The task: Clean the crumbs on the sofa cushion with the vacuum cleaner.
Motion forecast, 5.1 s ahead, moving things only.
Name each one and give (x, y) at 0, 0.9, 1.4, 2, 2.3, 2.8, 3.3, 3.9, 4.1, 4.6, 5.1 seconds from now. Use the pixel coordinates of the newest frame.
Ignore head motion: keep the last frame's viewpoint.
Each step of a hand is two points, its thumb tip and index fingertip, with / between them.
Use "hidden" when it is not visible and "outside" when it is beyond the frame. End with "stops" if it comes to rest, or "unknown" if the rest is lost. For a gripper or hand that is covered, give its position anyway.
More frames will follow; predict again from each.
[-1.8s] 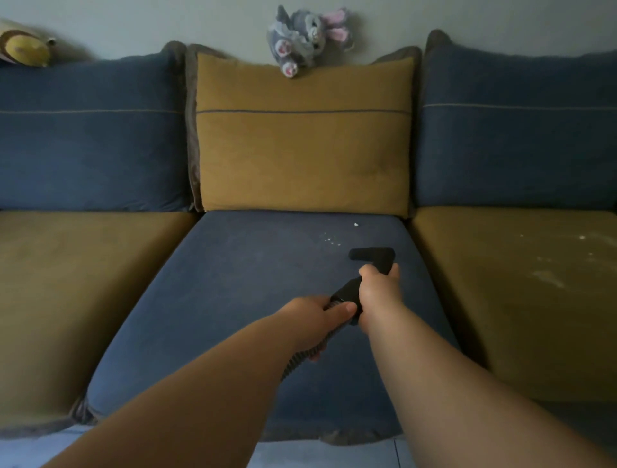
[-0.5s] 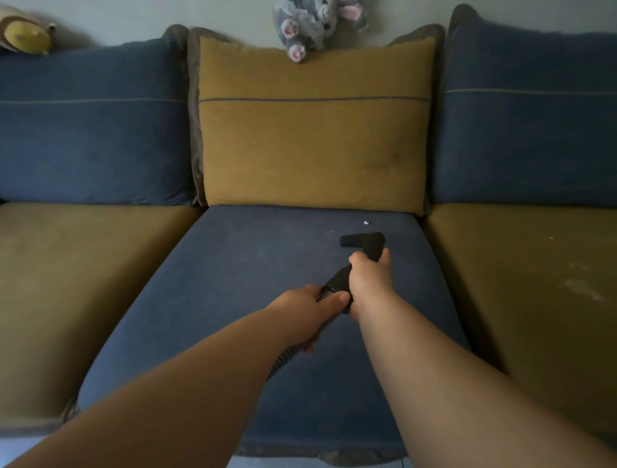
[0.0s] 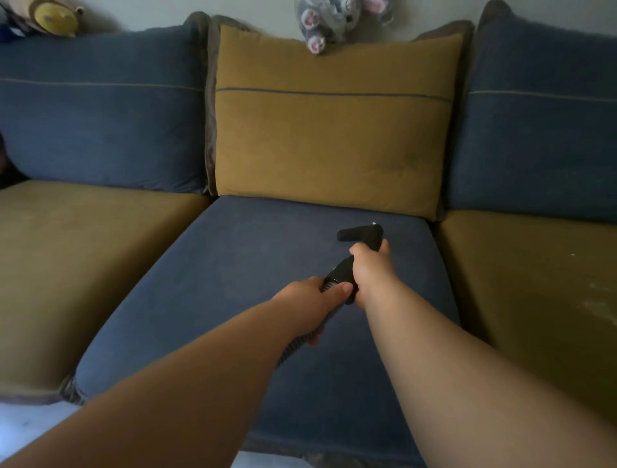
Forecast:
black vacuum nozzle with grey hose: (348, 266) (351, 259) (391, 265) (386, 252) (357, 258) (228, 305) (236, 348) (401, 382) (317, 402) outside (366, 448)
left hand: (349, 283)/(331, 295) (356, 274)/(339, 288) (394, 279)/(375, 291) (390, 264)/(369, 278) (361, 294)/(338, 269) (228, 370)/(214, 327) (224, 432)/(221, 382) (395, 465)/(379, 406) outside/(300, 438) outside outside
right hand: (353, 250)/(380, 239) (357, 243)/(377, 235) (400, 250)/(433, 244) (392, 235)/(420, 228) (361, 239)/(388, 231) (228, 281)/(263, 259) (237, 318)/(280, 289) (406, 350)/(446, 324) (324, 359)/(371, 327) (156, 434)/(221, 369) (374, 402)/(411, 364)

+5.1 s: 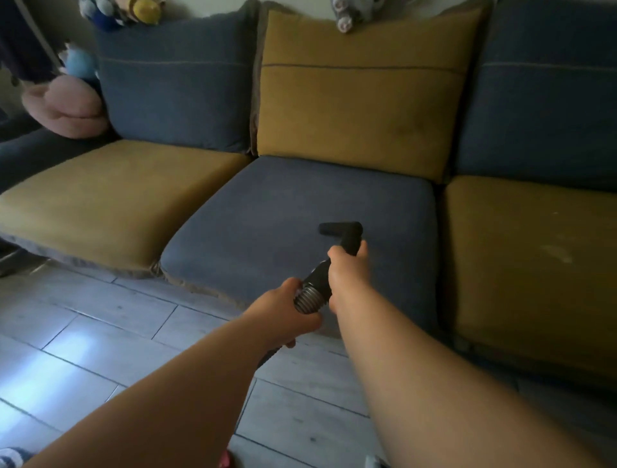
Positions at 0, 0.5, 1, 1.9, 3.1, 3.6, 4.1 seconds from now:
black vacuum nozzle with grey hose: (324, 273) (425, 264) (477, 256) (580, 257) (248, 236) (77, 325) (1, 398)
left hand: (317, 319)/(308, 291) (417, 297)/(403, 277) (473, 290)/(463, 272) (569, 291)/(551, 275) (251, 273)/(234, 254) (55, 359)/(46, 352) outside
right hand: (332, 252)/(364, 243) (425, 245)/(444, 241) (483, 239)/(500, 233) (589, 239)/(611, 237) (247, 215)/(281, 192) (66, 303)/(98, 257) outside

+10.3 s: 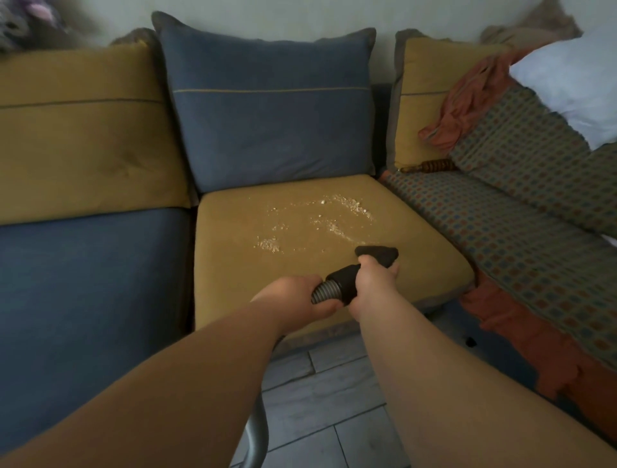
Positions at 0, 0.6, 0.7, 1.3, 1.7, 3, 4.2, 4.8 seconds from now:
black vacuum nozzle with grey hose: (349, 279) (312, 283) (306, 282) (307, 300) (318, 299) (318, 278) (297, 268) (257, 280)
left hand: (338, 301)/(317, 298) (301, 313)/(285, 309) (296, 311)/(278, 311) (307, 337)/(285, 334) (321, 341)/(304, 304) (320, 306)/(310, 285) (290, 296)/(289, 275) (250, 310)/(250, 284)
right hand: (360, 262)/(393, 262) (322, 263)/(355, 262) (315, 258)/(351, 263) (305, 285)/(344, 280) (318, 284)/(353, 276) (320, 264)/(349, 257) (300, 256)/(336, 256) (262, 264)/(303, 262)

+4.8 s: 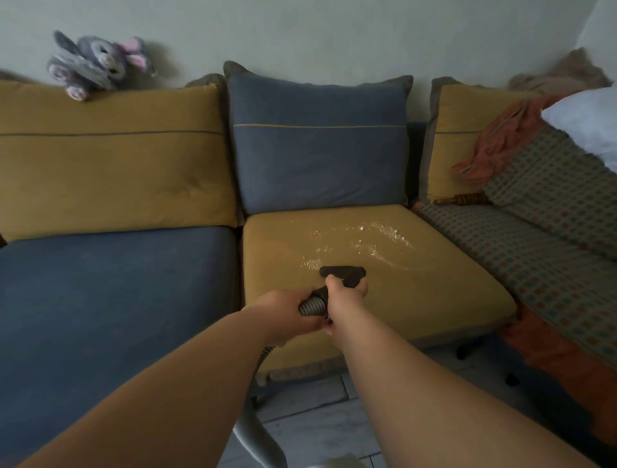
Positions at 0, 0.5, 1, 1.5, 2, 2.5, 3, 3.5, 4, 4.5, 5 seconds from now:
black vacuum nozzle with grey hose: (325, 293) (307, 287) (340, 283) (309, 282) (341, 281) (308, 272) (338, 274) (316, 268) (347, 268) (332, 263) (327, 259)
left hand: (326, 319)/(320, 296) (309, 313)/(300, 293) (342, 309)/(331, 289) (314, 306)/(303, 287) (343, 305)/(334, 288) (313, 295)/(304, 277) (340, 296)/(332, 281) (322, 289)/(313, 274) (352, 289)/(341, 276) (337, 282)/(327, 273) (333, 277)/(321, 267)
right hand: (328, 279)/(363, 281) (310, 275)/(342, 274) (345, 273)/(376, 273) (315, 271)/(344, 268) (349, 271)/(378, 270) (316, 265)/(345, 262) (349, 264)/(375, 262) (324, 259)/(350, 257) (354, 259)/(378, 257) (339, 252)/(363, 249) (332, 247)/(355, 243)

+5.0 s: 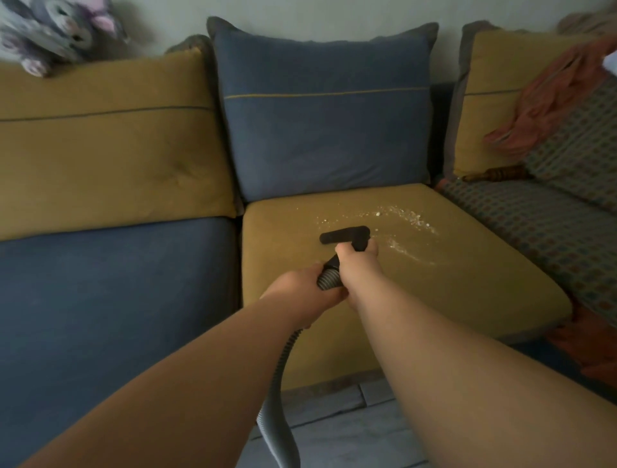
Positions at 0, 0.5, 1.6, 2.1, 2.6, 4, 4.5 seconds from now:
black vacuum nozzle with grey hose: (336, 262) (351, 277) (463, 323) (538, 324) (477, 316) (481, 304) (505, 299)
left hand: (345, 289)/(329, 274) (360, 310)/(338, 287) (475, 365)/(452, 325) (554, 363)/(523, 322) (492, 353)/(460, 311) (501, 337)/(464, 294) (524, 331)/(491, 301)
right hand: (343, 247)/(372, 240) (358, 261)/(388, 250) (473, 307)/(509, 301) (559, 311)/(595, 307) (491, 303)/(527, 293) (494, 290)/(528, 279) (520, 286)/(555, 278)

